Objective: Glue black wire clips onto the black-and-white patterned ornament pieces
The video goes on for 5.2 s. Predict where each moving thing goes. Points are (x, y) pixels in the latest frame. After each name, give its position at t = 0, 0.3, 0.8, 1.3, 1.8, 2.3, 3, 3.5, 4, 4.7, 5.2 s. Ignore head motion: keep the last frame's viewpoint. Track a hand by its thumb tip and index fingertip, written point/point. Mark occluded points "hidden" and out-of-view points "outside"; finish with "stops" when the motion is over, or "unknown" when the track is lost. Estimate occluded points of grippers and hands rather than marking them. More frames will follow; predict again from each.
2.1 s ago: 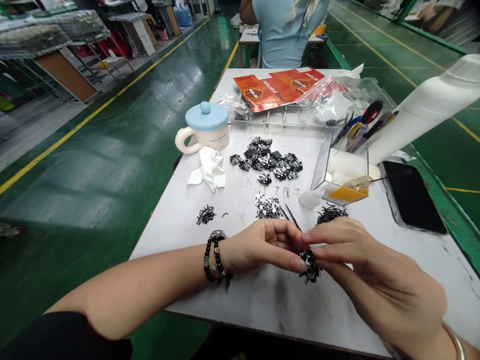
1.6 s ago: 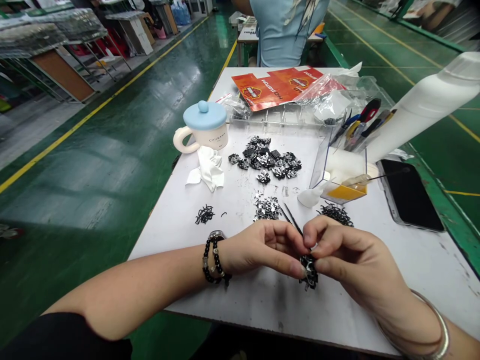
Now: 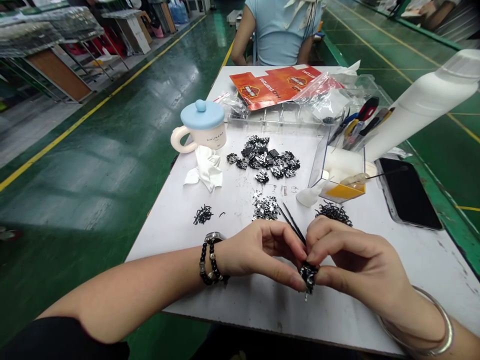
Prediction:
black-and-white patterned ornament piece: (308, 277) (309, 279) (308, 280) (308, 282) (309, 298) (310, 298) (307, 263) (308, 261) (308, 262) (311, 257) (310, 253)
left hand: (302, 293)/(300, 259) (302, 298)/(300, 261) (302, 298)/(300, 261) (300, 301)/(300, 266) (301, 315)/(303, 279) (300, 312)/(303, 276) (302, 263)/(302, 249) (301, 262)/(300, 247) (302, 263)/(301, 248) (308, 259)/(309, 248) (307, 255)/(309, 244)
right hand: (310, 276)/(313, 266) (313, 279)/(312, 270) (311, 280)/(310, 270) (313, 285)/(311, 275) (316, 306)/(300, 289) (315, 304)/(299, 284) (368, 248)/(366, 249) (357, 254)/(360, 254) (356, 254)/(359, 253) (365, 249)/(367, 256) (366, 248)/(364, 253)

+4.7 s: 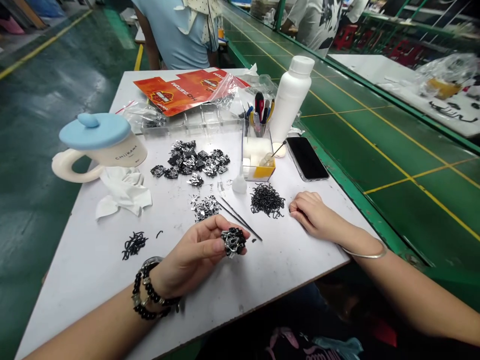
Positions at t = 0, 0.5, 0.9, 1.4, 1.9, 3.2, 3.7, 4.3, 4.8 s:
black-and-white patterned ornament piece: (233, 241) (232, 238) (230, 235) (222, 230) (227, 229) (237, 240) (241, 245) (240, 238) (239, 235)
small black wire clip: hidden hidden hidden hidden hidden (272, 279) (252, 242) (248, 238) (247, 236)
left hand: (228, 244)/(232, 233) (228, 240)/(232, 230) (225, 235)/(232, 225) (218, 231)/(225, 221) (224, 234)/(226, 221) (232, 246)/(240, 223) (238, 250)/(242, 229) (237, 240)/(242, 226) (237, 238)/(241, 225)
right hand: (291, 212)/(295, 217) (291, 211)/(292, 215) (261, 226)/(270, 234) (239, 230)/(243, 237) (238, 219)/(239, 229) (281, 277)/(274, 291) (258, 241)/(258, 247) (251, 239)/(254, 243) (249, 237)/(250, 240)

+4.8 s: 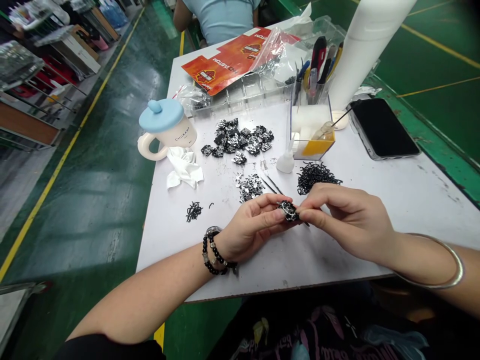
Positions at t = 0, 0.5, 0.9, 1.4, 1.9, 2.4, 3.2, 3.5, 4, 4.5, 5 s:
black-and-white patterned ornament piece: (289, 211) (287, 211) (285, 209) (283, 207) (292, 217) (293, 224) (287, 225) (288, 220) (284, 223) (282, 217) (280, 213)
small white glue bottle: (286, 162) (286, 162) (286, 162) (286, 162) (286, 162) (286, 162) (286, 162) (286, 162) (286, 162) (286, 162) (298, 158)
left hand: (288, 213)/(290, 202) (287, 212)/(290, 201) (285, 211)/(288, 200) (281, 211)/(287, 199) (284, 221)/(286, 201) (281, 232)/(302, 223) (284, 231)/(292, 223) (293, 228)/(287, 217) (286, 226)/(280, 217) (280, 219)/(275, 213) (278, 215)/(273, 209)
right hand: (301, 214)/(301, 217) (307, 215)/(298, 214) (305, 216)/(296, 214) (297, 223)/(287, 192) (297, 225)/(291, 210) (296, 226)/(291, 218) (292, 227)/(291, 223) (292, 218)/(299, 223) (286, 215)/(296, 222) (288, 170)/(296, 157) (292, 157)/(309, 155)

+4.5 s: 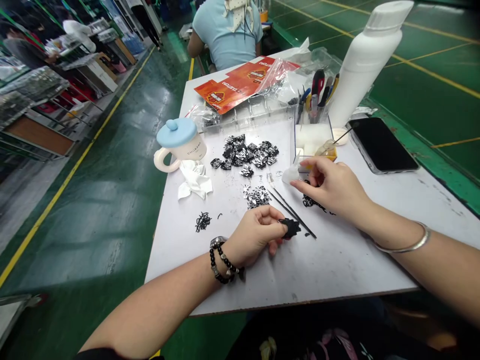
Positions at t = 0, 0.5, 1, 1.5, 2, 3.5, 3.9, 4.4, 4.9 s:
small white glue bottle: (292, 174) (304, 173) (343, 172) (330, 184) (331, 185) (343, 181) (331, 191) (352, 171) (283, 173)
right hand: (294, 182)/(301, 170) (298, 172)/(314, 170) (331, 164)/(338, 174) (314, 183)/(326, 191) (314, 185)/(328, 194) (328, 179)/(337, 190) (314, 193)/(325, 200) (344, 166)/(347, 173) (286, 180)/(293, 172)

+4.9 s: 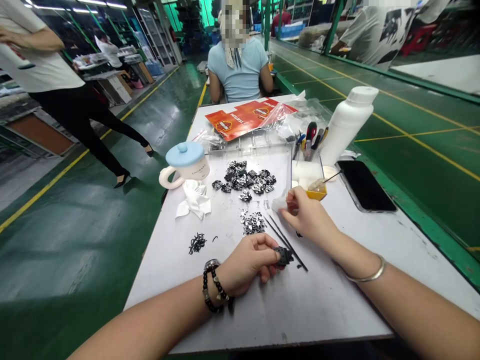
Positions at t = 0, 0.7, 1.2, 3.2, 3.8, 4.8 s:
thin black applicator stick: (330, 178) (327, 180) (314, 221) (319, 230) (312, 235) (309, 230)
right hand: (283, 210)/(290, 204) (335, 173)/(341, 169) (325, 213)/(347, 207) (328, 225)/(348, 217) (319, 230)/(332, 223) (321, 222)/(339, 218)

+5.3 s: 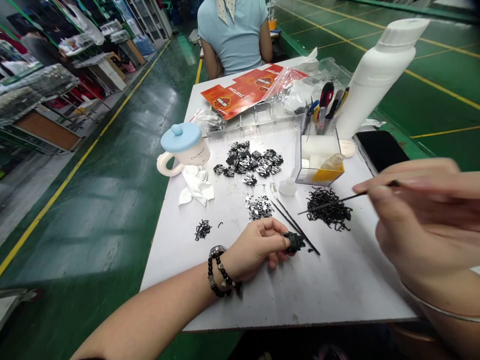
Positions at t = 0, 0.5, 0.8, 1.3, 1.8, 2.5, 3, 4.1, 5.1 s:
black-and-white patterned ornament piece: (293, 242) (293, 242) (293, 242) (292, 241) (292, 241) (292, 240) (293, 238) (297, 252) (295, 234)
thin black applicator stick: (347, 198) (348, 150) stops
left hand: (293, 244)/(285, 237) (292, 245)/(285, 237) (293, 243)/(286, 237) (292, 243)/(285, 236) (290, 243)/(284, 235) (292, 246)/(286, 236) (293, 242)/(289, 231) (284, 256)/(303, 249) (292, 229)/(292, 242)

